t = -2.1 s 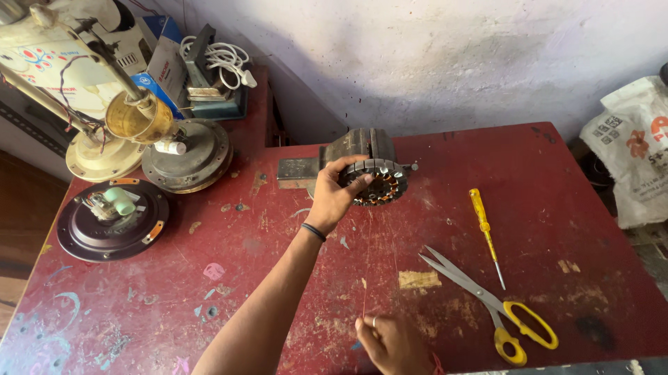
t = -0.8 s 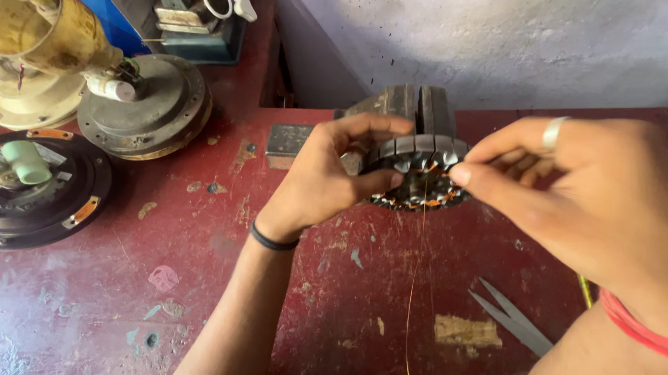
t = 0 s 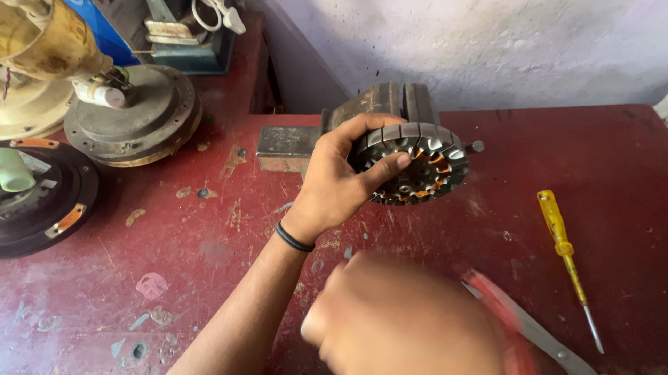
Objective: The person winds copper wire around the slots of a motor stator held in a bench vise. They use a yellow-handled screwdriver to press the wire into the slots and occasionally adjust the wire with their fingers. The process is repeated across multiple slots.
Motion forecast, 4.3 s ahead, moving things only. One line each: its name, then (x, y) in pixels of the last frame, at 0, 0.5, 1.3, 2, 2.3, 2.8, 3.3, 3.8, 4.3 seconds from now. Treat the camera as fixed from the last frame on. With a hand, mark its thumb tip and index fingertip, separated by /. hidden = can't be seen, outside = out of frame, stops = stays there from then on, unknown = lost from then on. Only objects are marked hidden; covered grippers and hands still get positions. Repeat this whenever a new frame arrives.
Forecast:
thin copper wire: (402, 224) (393, 254) (396, 243) (421, 218) (445, 198) (422, 229) (455, 208) (458, 208) (453, 203)
left hand: (407, 163)/(403, 131) (401, 171)/(405, 116) (379, 176)/(402, 117) (375, 184)/(419, 170) (413, 178)/(414, 166) (387, 164)/(418, 125) (383, 167)/(406, 114) (391, 172)/(414, 122) (380, 144)/(390, 125)
right hand: (343, 352)/(369, 356) (424, 166)/(426, 89) (456, 148)/(473, 128) (405, 272)/(412, 265) (457, 140)/(454, 132) (432, 119)/(433, 105) (442, 155)/(443, 138) (448, 153)/(448, 133) (449, 146)/(451, 130)

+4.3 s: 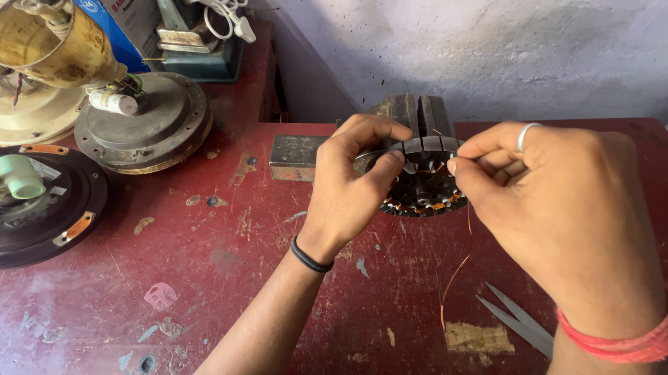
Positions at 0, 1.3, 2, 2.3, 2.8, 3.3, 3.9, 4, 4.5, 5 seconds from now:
thin copper wire: (469, 219) (460, 311) (422, 227) (412, 242) (413, 236) (432, 247) (419, 232) (401, 276) (423, 239) (427, 233)
left hand: (395, 158)/(404, 139) (408, 180)/(417, 124) (426, 181)/(420, 123) (425, 180)/(422, 124) (412, 180)/(421, 113) (427, 175)/(424, 120) (420, 179)/(417, 131) (416, 181)/(418, 128) (415, 196)/(412, 145) (410, 195)/(407, 146)
right hand: (466, 163)/(468, 147) (431, 228)/(430, 212) (414, 310)/(417, 301) (377, 370)/(384, 356) (344, 360)/(363, 344) (428, 204)/(449, 211) (400, 347)/(404, 330) (410, 252)/(406, 214) (424, 182)/(415, 139) (421, 184)/(418, 140)

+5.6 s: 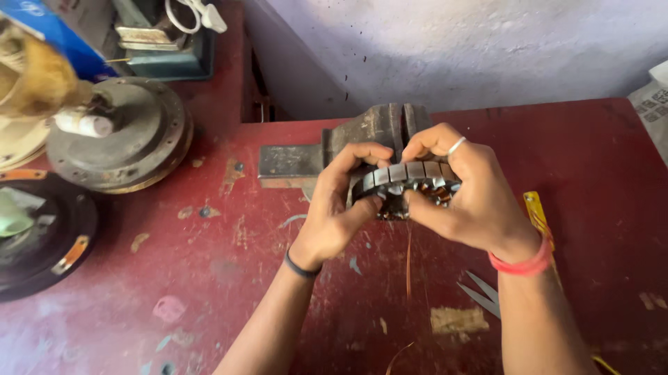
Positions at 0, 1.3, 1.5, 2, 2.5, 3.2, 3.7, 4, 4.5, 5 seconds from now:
thin copper wire: (409, 266) outside outside (408, 346) outside (418, 305) (411, 372) (443, 321) (418, 282) (404, 274)
left hand: (375, 207)/(387, 157) outside outside (392, 268)/(415, 258) outside outside (416, 312)/(433, 274) (407, 272)/(412, 238) (402, 226)/(399, 214) (401, 195)/(401, 175)
right hand: (411, 201)/(413, 168) (452, 242)/(426, 241) (436, 236)/(419, 235) outside (426, 256)/(403, 246) (446, 369)/(424, 358) outside (471, 364)/(442, 341) (459, 210)/(466, 204) (435, 220)/(435, 187)

